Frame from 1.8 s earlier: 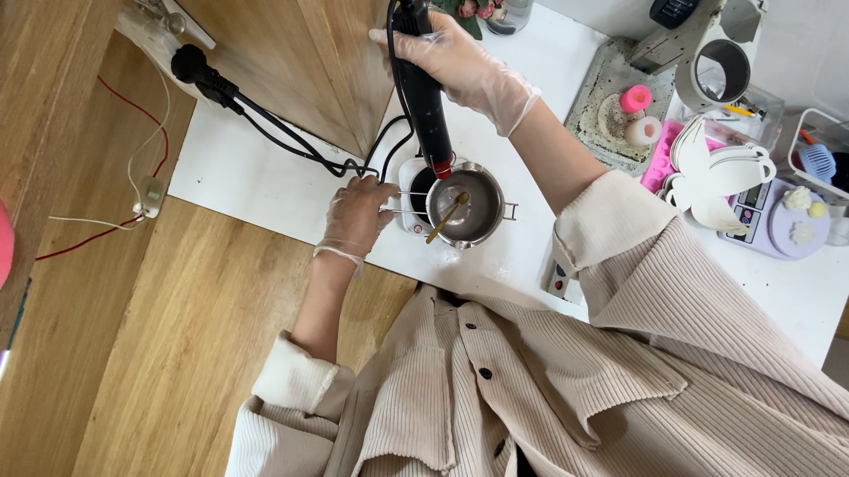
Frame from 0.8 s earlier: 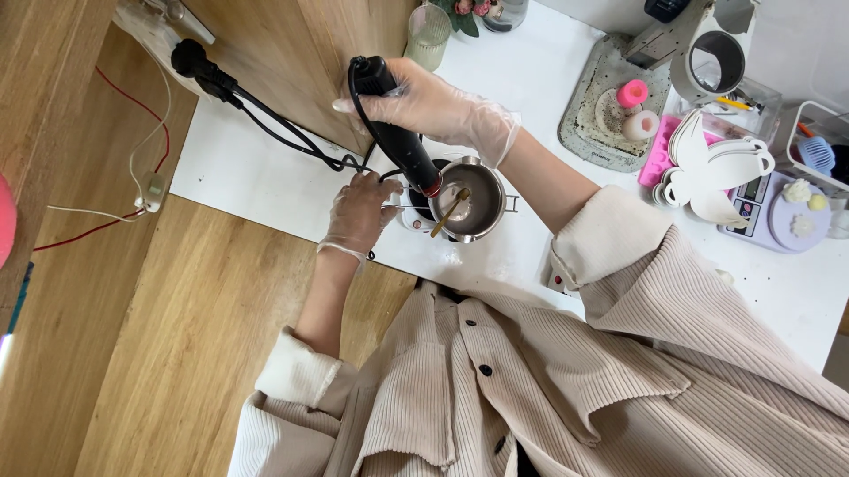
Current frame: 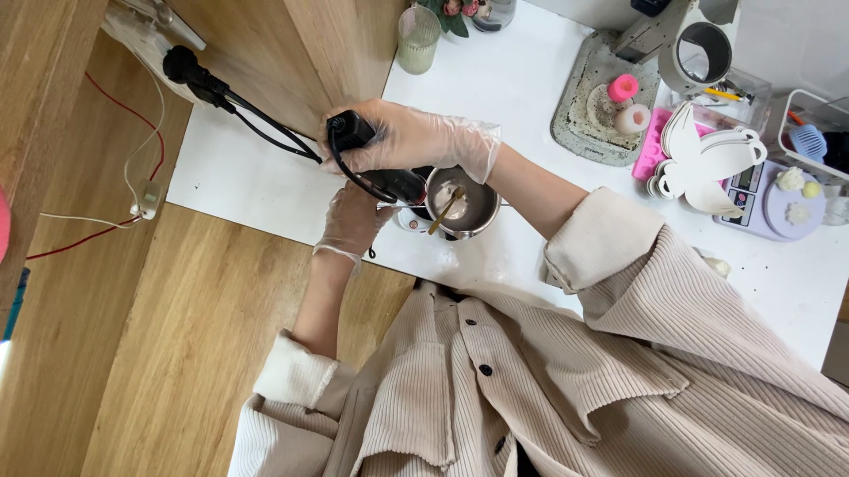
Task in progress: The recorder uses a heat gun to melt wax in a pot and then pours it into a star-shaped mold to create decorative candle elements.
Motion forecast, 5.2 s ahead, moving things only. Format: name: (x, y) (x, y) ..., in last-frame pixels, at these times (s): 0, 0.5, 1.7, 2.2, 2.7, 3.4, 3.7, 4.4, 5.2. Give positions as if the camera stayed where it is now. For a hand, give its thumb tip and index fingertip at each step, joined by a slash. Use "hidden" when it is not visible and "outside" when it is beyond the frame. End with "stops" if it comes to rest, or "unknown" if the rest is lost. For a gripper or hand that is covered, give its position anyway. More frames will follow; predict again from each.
black heat gun: (379, 170) (406, 118) (409, 98) (442, 79) (462, 67) (467, 74) (482, 79) (495, 80) (518, 90)
steel melting pot: (463, 200) (460, 198) (455, 194) (447, 192) (442, 184) (439, 190) stops
left hand: (396, 208)/(382, 177) (395, 218)/(388, 201) (401, 238)/(385, 222) (408, 251)/(385, 247) (419, 255)/(398, 221) (399, 269)/(423, 227) (420, 269)/(401, 231) (427, 265)/(407, 228) (431, 265)/(407, 231)
right hand: (330, 177)/(335, 161) (352, 100)/(366, 96) (366, 66)/(387, 71) (417, 39)/(425, 41) (466, 2)/(464, 16) (474, 0)/(467, 18) outside/(499, 11) (517, 6)/(510, 18) (552, 13)/(544, 28)

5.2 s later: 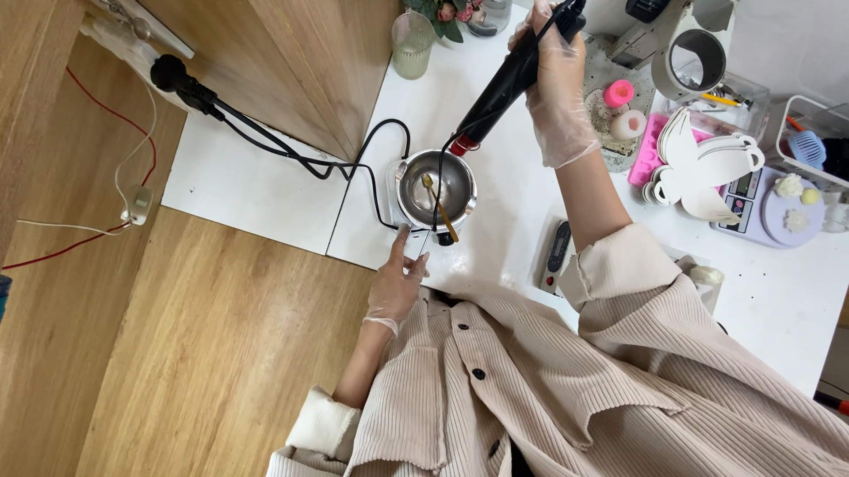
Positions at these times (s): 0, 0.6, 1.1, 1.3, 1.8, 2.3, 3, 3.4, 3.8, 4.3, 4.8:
black heat gun: (509, 82) (524, 94) (544, 140) (547, 196) (536, 190) (508, 183) (529, 166) (495, 177) (466, 168) (462, 160) (468, 167)
left hand: (426, 258)/(403, 225) (430, 258)/(408, 227) (434, 258)/(412, 229) (433, 258)/(411, 230) (436, 258)/(397, 227) (443, 240)/(402, 187) (406, 275)/(411, 285) (376, 261)/(349, 245) (403, 260)/(383, 251) (410, 267)/(393, 265) (407, 264)/(399, 263)
right hand: (542, 5)/(535, 20) (570, 23)/(558, 42) (603, 76)/(582, 95) (581, 166)/(573, 174) (565, 205)/(568, 186) (535, 197)/(535, 172) (547, 174)/(555, 155) (479, 199)/(490, 182) (468, 187)/(482, 170) (495, 153)/(497, 147) (497, 142)/(492, 142)

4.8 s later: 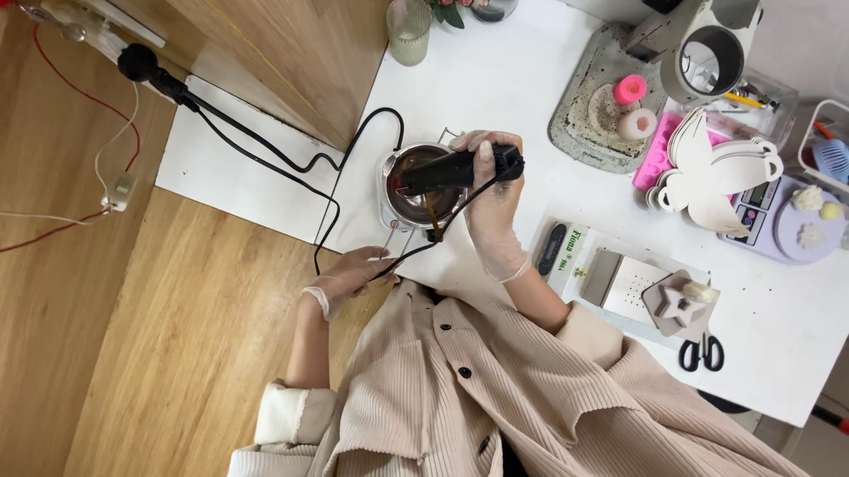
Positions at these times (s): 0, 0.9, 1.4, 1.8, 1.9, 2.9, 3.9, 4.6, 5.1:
black heat gun: (455, 170) (453, 148) (443, 145) (443, 143) (444, 142) (444, 180) (409, 194) stops
left hand: (395, 261)/(390, 258) (390, 247)/(364, 226) (401, 251)/(381, 238) (406, 251)/(407, 260) (408, 253)/(408, 267) (411, 263)/(412, 274) (391, 272)/(391, 274) (387, 281)/(387, 284) (395, 279)/(395, 283)
right hand: (485, 146)/(482, 144) (468, 91)/(472, 102) (434, 93)/(438, 106) (431, 97)/(432, 108) (432, 96)/(432, 109) (416, 225)/(427, 191) (360, 249)/(363, 226) (386, 239)/(364, 200) (379, 235)/(366, 188)

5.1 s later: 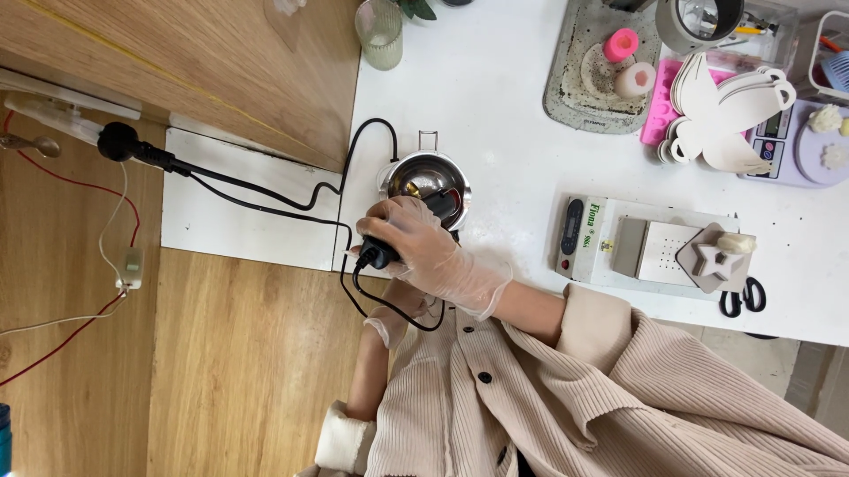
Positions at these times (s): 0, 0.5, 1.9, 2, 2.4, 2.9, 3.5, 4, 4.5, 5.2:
black heat gun: (411, 225) (410, 230) (485, 190) (477, 182) (484, 196) (471, 183) (475, 179) (479, 176) (489, 173) (491, 182)
small gold spoon: (414, 189) (414, 189) (414, 189) (414, 189) (414, 189) (414, 189) (414, 189) (414, 189) (411, 216) (417, 204)
left hand: (408, 289)/(409, 293) (440, 275)/(439, 281) (431, 268)/(432, 277) (431, 269)/(433, 278) (429, 269)/(430, 279) (430, 268)/(431, 278) (432, 268)/(429, 276) (422, 269)/(368, 249) (438, 262)/(415, 258) (435, 253)/(429, 252)
right hand: (386, 268)/(363, 230) (378, 265)/(366, 226) (482, 179)/(500, 164) (482, 178)/(500, 157) (478, 186)/(495, 168) (479, 163)/(494, 153) (490, 151)/(503, 145) (498, 144)/(509, 143) (514, 142)/(523, 140) (512, 152)/(520, 144)

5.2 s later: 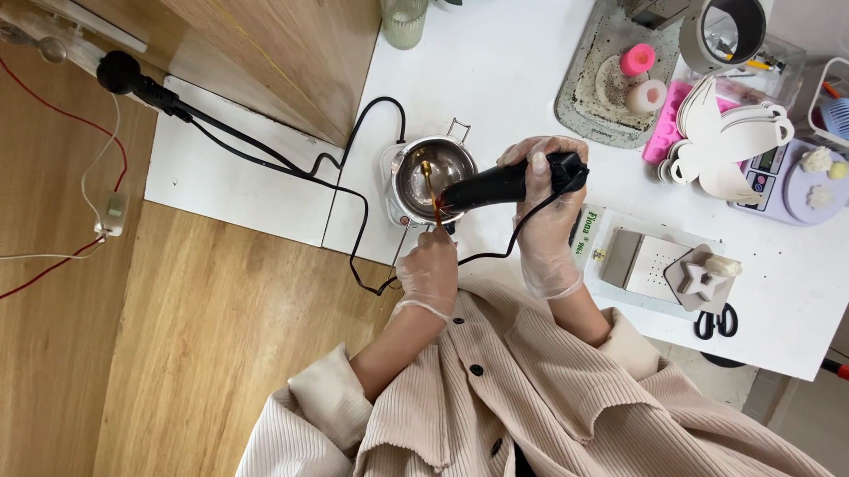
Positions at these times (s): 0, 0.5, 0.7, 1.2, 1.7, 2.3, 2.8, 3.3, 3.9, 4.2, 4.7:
black heat gun: (511, 183) (508, 185) (506, 185) (519, 181) (525, 178) (513, 189) (506, 201) (506, 205) (509, 200) (505, 208) (505, 210)
left hand: (439, 249)/(433, 248) (440, 251)/(433, 245) (441, 247)/(437, 245) (449, 243)/(440, 246) (438, 244)/(444, 263) (434, 243)/(444, 261) stops
right hand: (537, 155)/(544, 150) (533, 157)/(540, 152) (533, 155)/(539, 153) (554, 154)/(564, 152) (563, 155)/(575, 150) (545, 160)/(556, 157) (533, 170)/(541, 165) (531, 176)/(539, 170) (529, 181)/(540, 170) (526, 186)/(536, 175) (518, 195)/(528, 179)

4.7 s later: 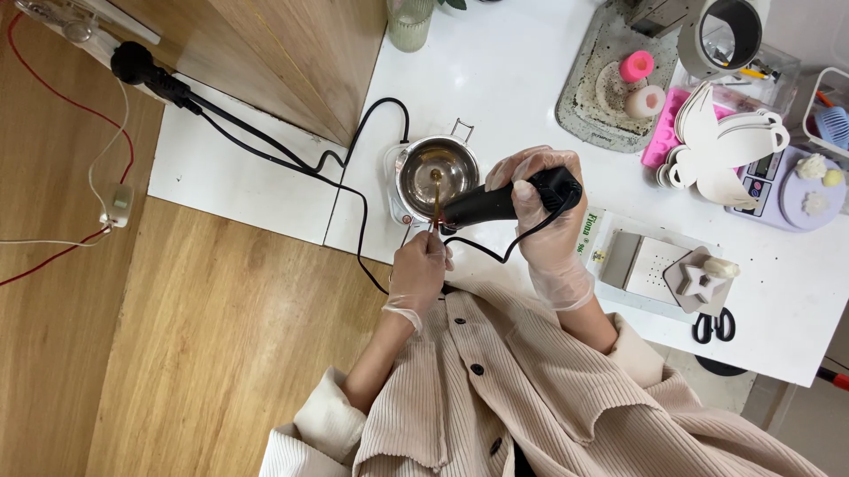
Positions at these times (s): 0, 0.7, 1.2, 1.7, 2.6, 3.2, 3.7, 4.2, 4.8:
black heat gun: (507, 201) (509, 191) (516, 188) (544, 157) (427, 52) (411, 56) (399, 62) (391, 65) (359, 97)
left hand: (437, 234)/(445, 252) (436, 233)/(444, 253) (432, 234)/(441, 253) (427, 235)/(433, 254) (386, 244)/(373, 219) (384, 245)/(367, 225) stops
right hand: (519, 186)/(529, 172) (526, 176)/(539, 165) (519, 177)/(551, 164) (588, 120)/(607, 118) outside outside outside outside/(375, 2) (303, 51)/(325, 48)

